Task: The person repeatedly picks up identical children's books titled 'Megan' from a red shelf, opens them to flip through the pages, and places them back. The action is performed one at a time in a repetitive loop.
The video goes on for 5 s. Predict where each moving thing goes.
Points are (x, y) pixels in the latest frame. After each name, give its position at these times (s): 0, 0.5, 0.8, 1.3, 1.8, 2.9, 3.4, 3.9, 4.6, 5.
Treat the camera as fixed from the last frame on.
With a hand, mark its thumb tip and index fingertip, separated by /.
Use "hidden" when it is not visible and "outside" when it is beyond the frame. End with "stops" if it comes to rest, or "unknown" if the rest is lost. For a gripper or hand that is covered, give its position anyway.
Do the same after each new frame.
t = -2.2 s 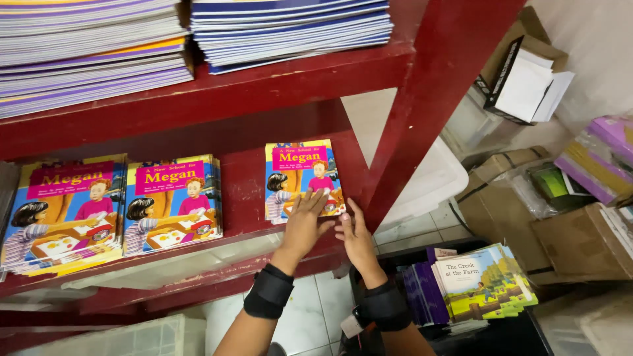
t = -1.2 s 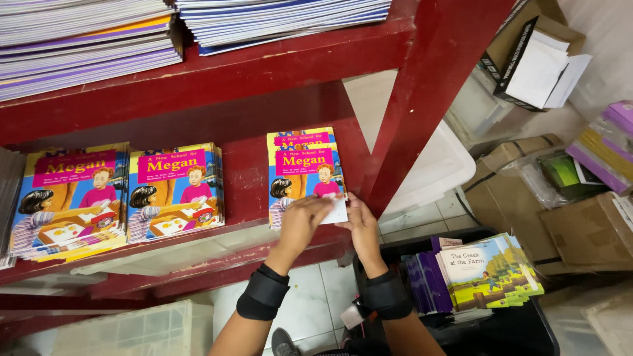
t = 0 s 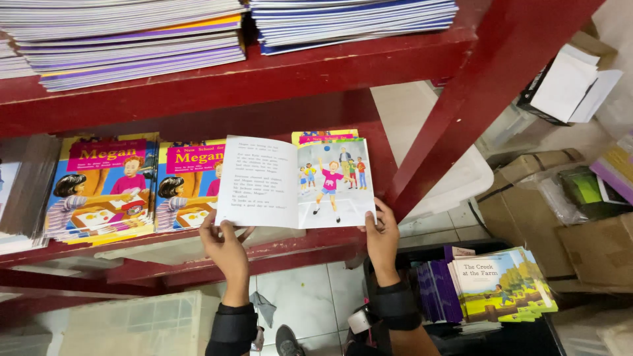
Megan children's book: (298, 185) (300, 183) (299, 182) (269, 183) (277, 189) (224, 186) (219, 193) (217, 182) (204, 183) (204, 183)
Megan children's book: (325, 136) (325, 136) (325, 136) (325, 136) (325, 136) (325, 136) (325, 136) (325, 136) (325, 136) (332, 172)
left hand: (226, 222)/(216, 211) (233, 221)/(224, 213) (240, 225)/(221, 209) (236, 222)/(239, 208) (247, 227)/(243, 211) (213, 226)/(193, 205) (206, 231)/(198, 215) (206, 225)/(196, 204) (303, 210)/(304, 192) (354, 213)/(347, 185)
right hand: (367, 213)/(373, 199) (373, 204)/(378, 192) (339, 211)/(357, 188) (299, 223)/(302, 208) (316, 219)/(339, 201) (238, 237)/(231, 221) (246, 233)/(251, 212) (246, 221)/(248, 200) (339, 206)/(336, 200) (364, 212)/(365, 206)

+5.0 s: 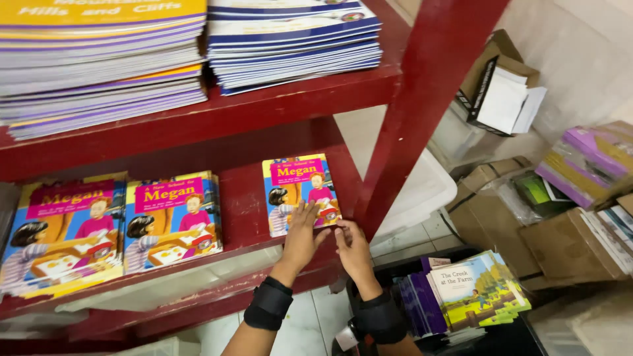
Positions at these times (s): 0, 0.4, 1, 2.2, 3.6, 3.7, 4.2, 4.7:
Megan children's book: (301, 194) (305, 206) (305, 207) (296, 205) (260, 210) (260, 209) (244, 214) (224, 218)
left hand: (327, 231)/(318, 205) (326, 242)/(320, 221) (325, 241)/(321, 222) (262, 217)/(260, 210) (219, 259)/(206, 253) (219, 259)/(207, 253) (219, 260)/(210, 252) (210, 265)/(207, 253)
right hand: (337, 229)/(338, 223) (350, 222)/(342, 219) (352, 224)/(340, 220) (335, 232)/(339, 222) (335, 221)/(340, 209) (334, 220)/(340, 207) (291, 229)/(297, 215) (274, 245)/(276, 237)

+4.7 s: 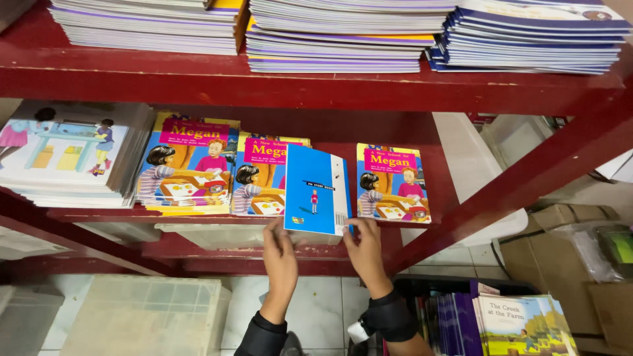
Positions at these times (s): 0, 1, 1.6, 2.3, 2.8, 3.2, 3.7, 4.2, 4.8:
Megan children's book: (316, 191) (281, 173) (293, 187) (278, 183) (272, 177) stops
Megan children's book: (393, 184) (393, 184) (393, 184) (393, 184) (393, 184) (393, 184) (388, 184) (382, 202) (388, 205)
left hand: (285, 232)/(282, 219) (256, 204)/(246, 195) (271, 223)/(261, 219) (245, 221)/(242, 219) (245, 221)/(241, 220) (333, 220)/(324, 206) (404, 220)/(403, 196) (399, 246)/(400, 220) (403, 246)/(402, 229)
right hand: (344, 230)/(347, 222) (309, 242)/(318, 217) (325, 222)/(341, 199) (312, 218)/(327, 196) (320, 217)/(331, 197) (373, 220)/(374, 212) (406, 231)/(413, 217) (420, 228)/(418, 218) (432, 224)/(415, 217)

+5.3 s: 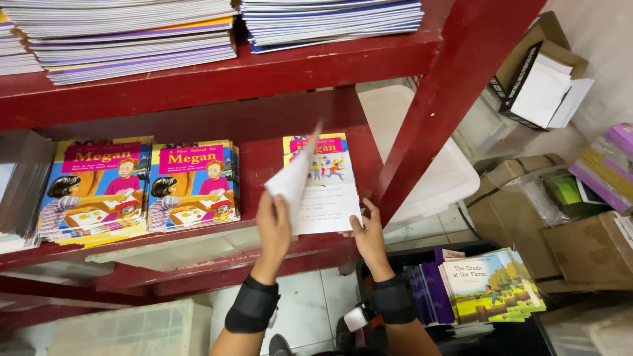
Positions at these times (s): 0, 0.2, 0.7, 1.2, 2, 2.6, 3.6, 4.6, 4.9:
Megan children's book: (312, 193) (290, 188) (285, 196) (276, 194) (249, 200) (250, 198) (187, 196) (198, 186) (195, 184)
left hand: (279, 195)/(281, 195) (245, 213)/(216, 198) (224, 239)/(211, 229) (230, 244)/(217, 228) (226, 239)/(219, 226) (233, 240)/(221, 225) (172, 234)/(163, 218) (188, 229)/(174, 211) (191, 228)/(181, 212)
right hand: (352, 215)/(364, 199) (352, 216)/(365, 200) (357, 211)/(366, 199) (308, 225)/(313, 210) (268, 249)/(268, 249) (269, 237)/(269, 221) (224, 237)/(227, 223) (237, 218)/(251, 192) (240, 217)/(251, 189)

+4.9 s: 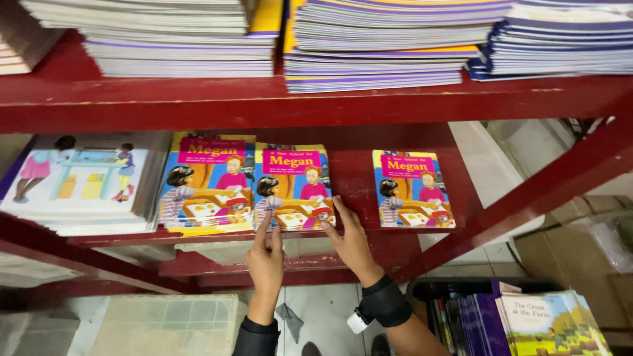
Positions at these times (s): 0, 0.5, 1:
left hand: (279, 229)/(270, 211) (372, 246)/(361, 215) (423, 230)/(419, 200)
right hand: (323, 223)/(336, 197) (386, 222)/(389, 210) (433, 224)/(434, 215)

